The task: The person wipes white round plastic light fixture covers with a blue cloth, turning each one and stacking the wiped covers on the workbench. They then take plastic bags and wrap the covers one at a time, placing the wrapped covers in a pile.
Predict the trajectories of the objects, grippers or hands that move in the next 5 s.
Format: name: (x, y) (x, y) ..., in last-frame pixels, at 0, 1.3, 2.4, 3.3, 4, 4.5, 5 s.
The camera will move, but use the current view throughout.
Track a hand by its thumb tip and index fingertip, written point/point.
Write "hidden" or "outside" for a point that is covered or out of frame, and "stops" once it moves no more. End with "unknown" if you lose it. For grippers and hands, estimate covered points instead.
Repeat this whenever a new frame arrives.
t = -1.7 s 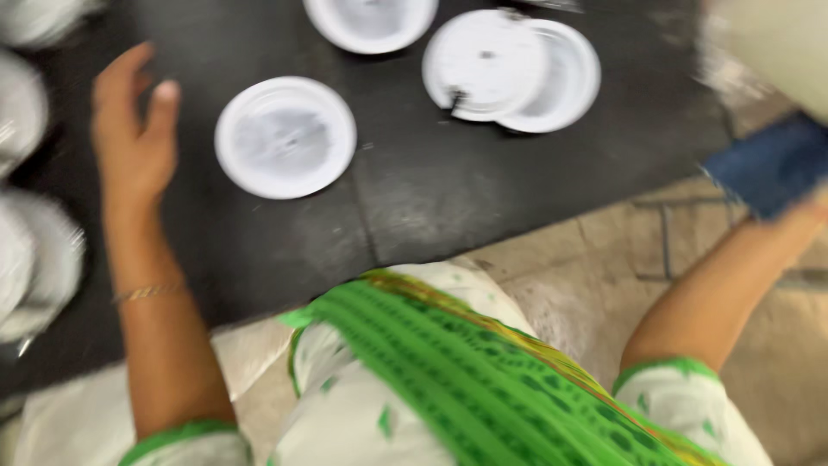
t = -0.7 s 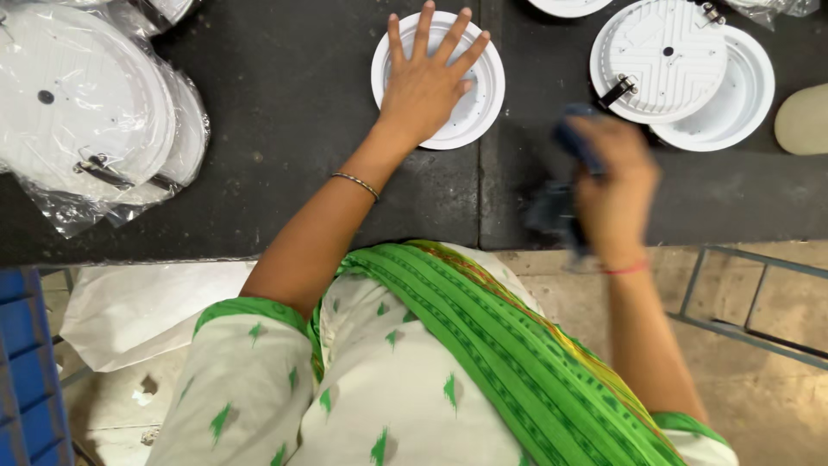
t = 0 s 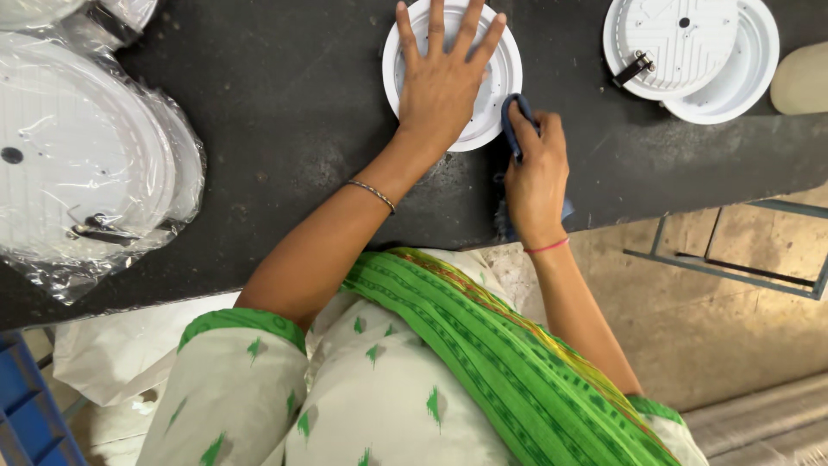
blue cloth: (517, 162) (524, 123) (507, 174) (493, 238) (555, 208) (557, 194) (565, 200)
white round plastic cover: (452, 74) (440, 82) (439, 88) (420, 84) (307, 46) stops
white round plastic cover: outside outside outside outside outside outside (474, 97)
left hand: (485, 71)/(503, 12) (474, 77)/(493, 20) (475, 82)/(488, 28) (360, 55)/(311, 3) outside outside (528, 191)/(524, 177)
right hand: (527, 156)/(516, 112) (523, 84)/(515, 59) (501, 153)/(498, 118) (496, 241)/(477, 213) (554, 209)/(537, 182) (555, 191)/(536, 167) (570, 184)/(557, 162)

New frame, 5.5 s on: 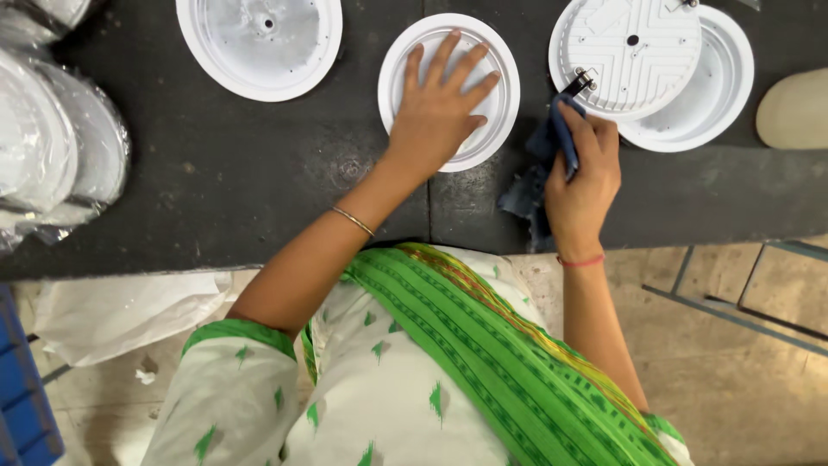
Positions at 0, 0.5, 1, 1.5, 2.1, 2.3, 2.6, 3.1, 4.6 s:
blue cloth: (546, 168) (517, 161) (519, 167) (513, 179) (512, 180) (512, 181) (486, 208) (490, 204) (518, 166)
white round plastic cover: (449, 92) (456, 96) stops
right hand: (566, 152)/(564, 107) (514, 119)/(523, 93) (515, 126)/(517, 105) (520, 127)/(525, 114) (520, 127)/(527, 115) (514, 127)/(519, 111) (491, 181)/(493, 164) (504, 155)/(513, 145) (526, 102)/(539, 91)

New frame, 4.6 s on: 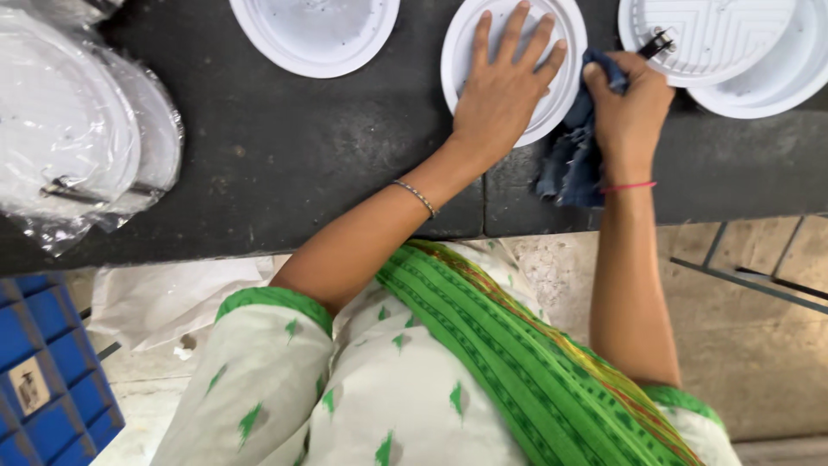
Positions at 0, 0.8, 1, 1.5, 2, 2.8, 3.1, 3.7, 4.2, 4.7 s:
blue cloth: (578, 136) (529, 207) (585, 210) (608, 117) (580, 67) (571, 109) (601, 139) (550, 183) (588, 117) (498, 180)
white round plastic cover: (514, 67) (487, 42) (491, 47) (507, 47) (501, 67) (504, 50) (504, 56) (491, 64) (490, 66) (495, 18)
left hand: (543, 90)/(561, 41) (516, 61)/(531, 9) (420, 41)/(405, 10) (465, 115)/(435, 58) (475, 137)/(443, 56) (461, 118)/(453, 35) (466, 94)/(449, 31) (447, 102)/(425, 38) (448, 101)/(428, 37) (463, 60)/(437, 4)
right hand: (592, 65)/(607, 52) (519, 174)/(527, 162) (579, 164)/(587, 152) (628, 68)/(635, 49) (539, 16)/outside (508, 124)/(470, 118) (544, 148)/(504, 131) (515, 161)/(504, 122) (566, 70)/(566, 42) (499, 175)/(484, 147)

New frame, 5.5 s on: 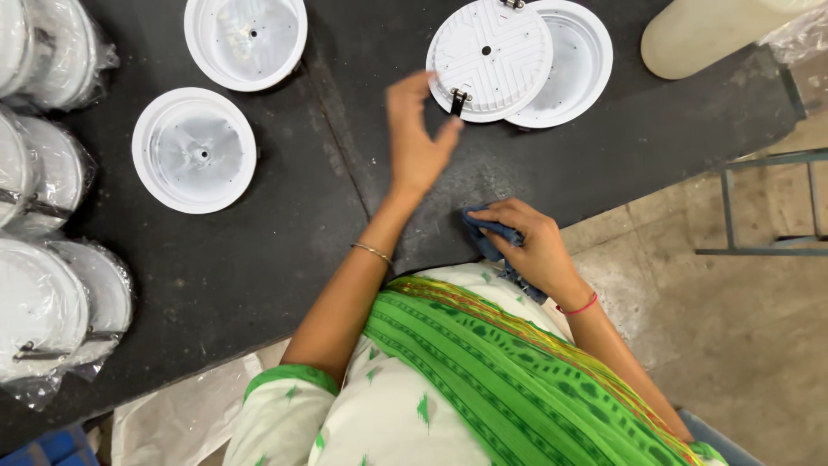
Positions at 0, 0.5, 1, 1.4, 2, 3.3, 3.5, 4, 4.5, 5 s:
blue cloth: (498, 243) (509, 225) (507, 216) (515, 217) (494, 147) (517, 145) (529, 176) (475, 232) (505, 219) (504, 211)
white round plastic cover: (489, 58) (496, 55) (407, 110) (391, 124) (394, 135) (405, 142) (409, 140) (410, 138) (405, 138) (402, 140)
left hand: (454, 125)/(432, 79) (448, 126)/(456, 94) (349, 155)/(350, 143) (340, 174)/(348, 163) (353, 178)/(363, 188) (403, 122)/(400, 94) (406, 116)/(407, 99) (402, 116)/(402, 94) (397, 120)/(389, 89) (392, 123)/(382, 92)
right hand: (489, 235)/(474, 214) (493, 224)/(478, 202) (495, 212)/(479, 192) (503, 212)/(485, 192) (473, 113)/(459, 95) (488, 111)/(471, 90) (501, 158)/(484, 131) (457, 228)/(442, 193) (485, 187)/(475, 152) (491, 186)/(482, 147)

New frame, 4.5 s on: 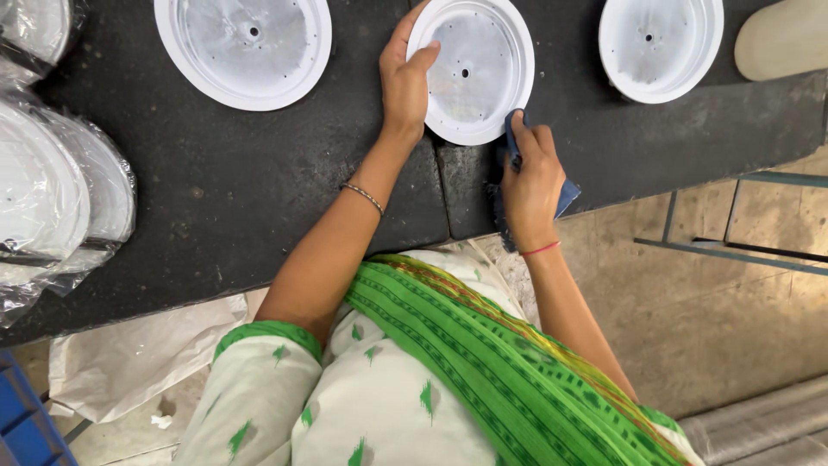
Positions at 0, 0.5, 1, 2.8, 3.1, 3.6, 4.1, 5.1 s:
blue cloth: (530, 181) (531, 173) (533, 176) outside (741, 172) outside (745, 135) (538, 187)
white round plastic cover: (470, 70) (465, 73) (465, 70) (405, 53) (400, 54) (416, 57) (456, 59) (475, 71)
translucent plastic bottle: (785, 39) (785, 39) (785, 39) outside outside outside (792, 16) (792, 16)
left hand: (434, 47)/(432, 5) (429, 48)/(425, 7) (430, 48)/(426, 3) (350, 1)/outside (347, 4)/outside (359, 11)/outside (427, 30)/outside (433, 24)/(446, 5)
right hand: (517, 144)/(519, 105) (521, 144)/(528, 101) (518, 144)/(523, 97) outside outside outside unknown

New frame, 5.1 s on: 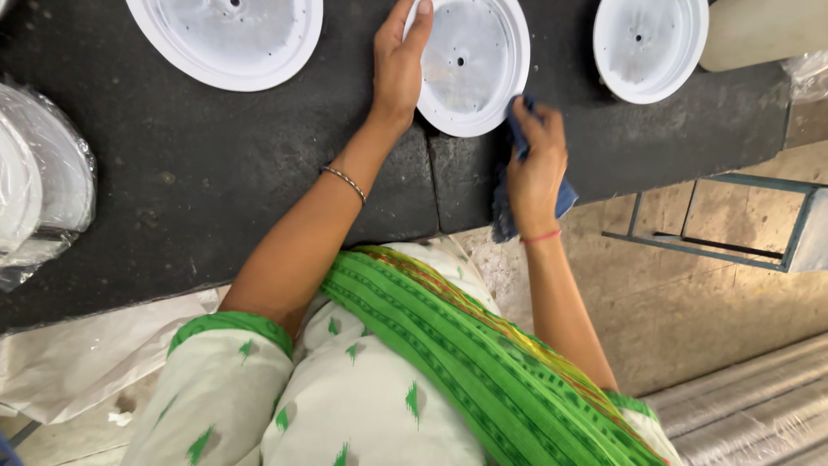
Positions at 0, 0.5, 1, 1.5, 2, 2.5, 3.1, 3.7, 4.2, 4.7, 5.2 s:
blue cloth: (524, 179) (524, 179) (524, 170) (522, 204) (527, 104) (509, 58) (510, 107) (554, 151) (542, 150) (532, 156) (484, 184)
white round plastic cover: (466, 60) (467, 58) (466, 58) (462, 54) (459, 60) (460, 58) (461, 43) (447, 48) (441, 49) (439, 47) (427, 42)
left hand: (426, 7)/outside (425, 8)/outside (425, 9)/outside (422, 4)/outside (430, 67)/outside (434, 31)/outside outside (418, 14)/outside (406, 13)/outside (401, 8)/outside (383, 3)/outside
right hand: (520, 144)/(518, 97) (524, 139)/(520, 96) (523, 133)/(518, 90) (514, 159)/(508, 133) (502, 65)/(517, 10) (459, 50)/outside (459, 128)/(409, 95) (519, 142)/(500, 89) (514, 125)/(507, 69) (506, 125)/(508, 71) (437, 181)/(414, 132)

